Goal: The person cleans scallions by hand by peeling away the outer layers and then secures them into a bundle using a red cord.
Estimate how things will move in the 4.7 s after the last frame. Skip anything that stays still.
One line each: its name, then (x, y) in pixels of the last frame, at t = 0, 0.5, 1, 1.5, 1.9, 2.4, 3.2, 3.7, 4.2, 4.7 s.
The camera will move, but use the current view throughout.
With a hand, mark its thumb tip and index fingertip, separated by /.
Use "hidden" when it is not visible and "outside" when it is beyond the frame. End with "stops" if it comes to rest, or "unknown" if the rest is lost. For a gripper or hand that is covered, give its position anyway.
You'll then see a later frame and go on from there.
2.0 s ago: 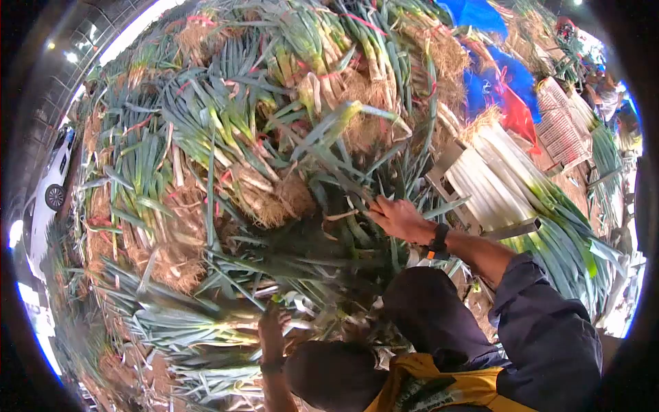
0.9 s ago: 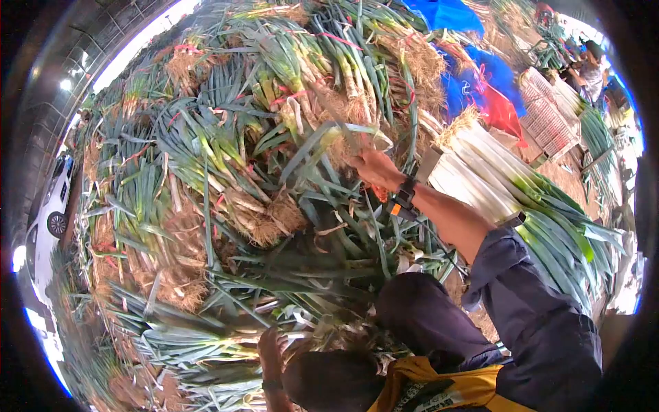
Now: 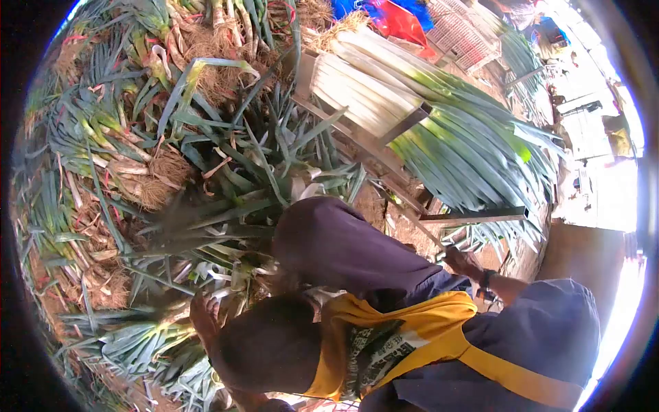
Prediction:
long knife: (420, 227) (412, 197) (339, 132) hidden hidden hidden hidden hidden hidden hidden
scallion with long white stalk: hidden hidden hidden hidden (113, 161) (115, 163) (124, 254) (140, 248) (94, 264) (95, 287)
left hand: (196, 295)/(200, 292) (187, 325)/(184, 317) (95, 372)/(87, 341) (161, 268)/(168, 248) (128, 259)/(135, 242) (108, 231)/(112, 222) (96, 242)/(101, 222) (107, 231)/(112, 210) (78, 267)/(80, 245) (65, 293)/(67, 266)
right hand: (444, 259)/(449, 257) (432, 217)/(428, 224) (380, 174)/(378, 183) (154, 148)/(161, 134) (151, 173)/(148, 164) (176, 192)/(176, 181) (272, 260)/(249, 250) (140, 252)/(136, 237) (208, 254)/(198, 237) (171, 290)/(156, 266)

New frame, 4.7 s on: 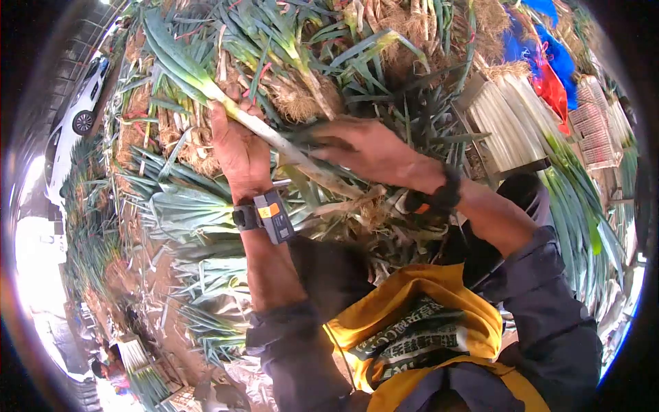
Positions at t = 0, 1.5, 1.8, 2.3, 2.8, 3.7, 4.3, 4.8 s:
scallion with long white stalk: (245, 118) (296, 107) (300, 118) (315, 134) (263, 128) (258, 124) (266, 127) (266, 123)
left hand: (212, 102)/(229, 88) (262, 90)/(280, 77) (277, 96)/(285, 85) (291, 100)/(291, 89) (241, 108)/(236, 106) (228, 108)/(212, 116) (227, 106)/(225, 99) (224, 104)/(232, 96)
right hand: (324, 158)/(322, 137) (286, 104)/(290, 82) (293, 118)/(299, 96) (304, 132)/(309, 111) (326, 122)/(326, 116) (311, 151)/(314, 147) (312, 151)/(319, 142) (312, 147)/(318, 140)

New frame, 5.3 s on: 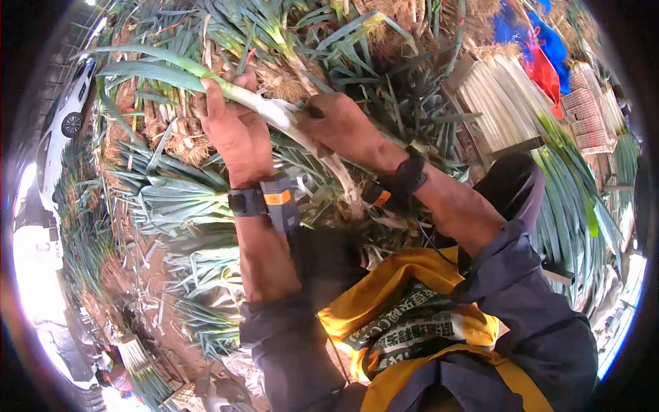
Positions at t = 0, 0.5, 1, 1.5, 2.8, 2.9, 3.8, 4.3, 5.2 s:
scallion with long white stalk: (259, 106) (251, 122) (234, 136) (240, 140) (242, 119) (236, 123) (230, 103) (227, 120) (233, 139)
left hand: (207, 84)/(222, 75) (180, 94)/(203, 63) (162, 111)/(186, 74) (165, 107)/(188, 71) (180, 100)/(189, 85) (173, 106)/(183, 96) (191, 92)/(203, 84) (179, 103)/(182, 96) (183, 124)/(189, 124)
right hand: (299, 121)/(310, 123) (310, 110)/(303, 120) (371, 172)/(373, 161) (316, 156)/(299, 146) (303, 141)/(301, 136) (320, 157)/(321, 153) (305, 149)/(287, 135) (351, 194)/(348, 188) (326, 186)/(312, 169)

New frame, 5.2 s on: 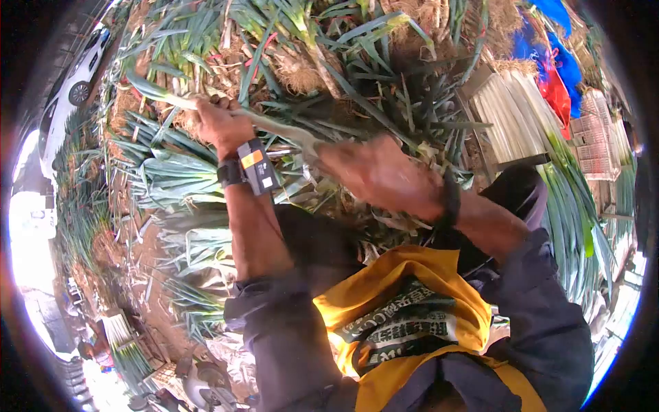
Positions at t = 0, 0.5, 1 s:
left hand: (199, 97)/(204, 97) (172, 100)/(192, 99) (191, 95)/(202, 97)
right hand: (339, 172)/(327, 153) (353, 157)/(352, 117) (369, 211)/(359, 196)

